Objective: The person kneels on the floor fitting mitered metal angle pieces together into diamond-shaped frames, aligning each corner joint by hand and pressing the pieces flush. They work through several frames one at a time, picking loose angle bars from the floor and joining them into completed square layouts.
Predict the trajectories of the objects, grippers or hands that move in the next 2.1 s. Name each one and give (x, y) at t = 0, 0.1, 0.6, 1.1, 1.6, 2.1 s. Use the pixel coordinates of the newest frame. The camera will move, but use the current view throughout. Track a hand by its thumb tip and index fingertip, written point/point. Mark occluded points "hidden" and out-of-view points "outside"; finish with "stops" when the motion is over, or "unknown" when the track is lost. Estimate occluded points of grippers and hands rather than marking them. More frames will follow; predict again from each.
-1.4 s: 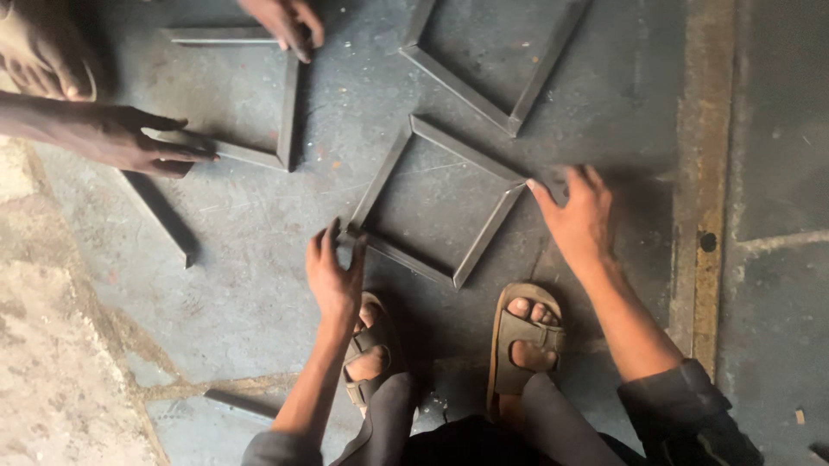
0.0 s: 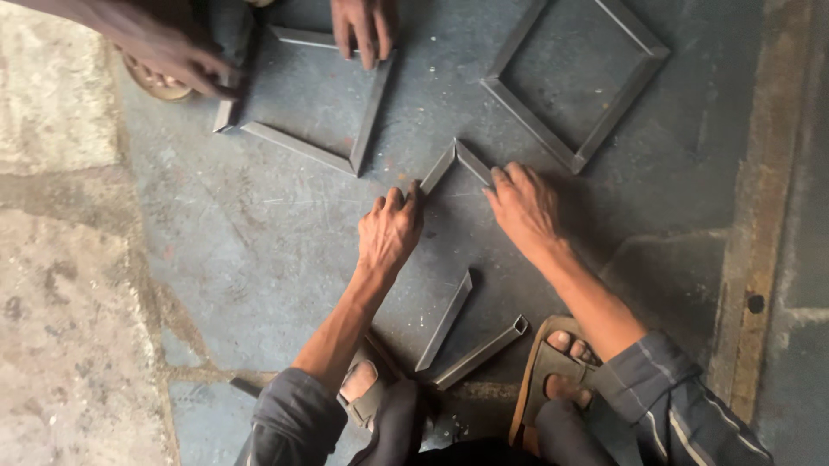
mitered gray metal bar: (446, 321) (446, 321) (446, 321) (446, 321) (446, 322) (422, 297)
mitered gray metal bar: (482, 353) (482, 353) (482, 353) (482, 353) (485, 354) (520, 320)
left hand: (418, 208)/(418, 179) (417, 208)/(418, 177) (424, 211)/(419, 175) (426, 211)/(419, 174) (453, 341)/(441, 333) (437, 287)/(427, 307)
right hand: (480, 188)/(490, 166) (476, 188)/(487, 165) (477, 188)/(486, 167) (472, 186)/(483, 162) (480, 363)/(482, 382) (508, 317)/(509, 335)

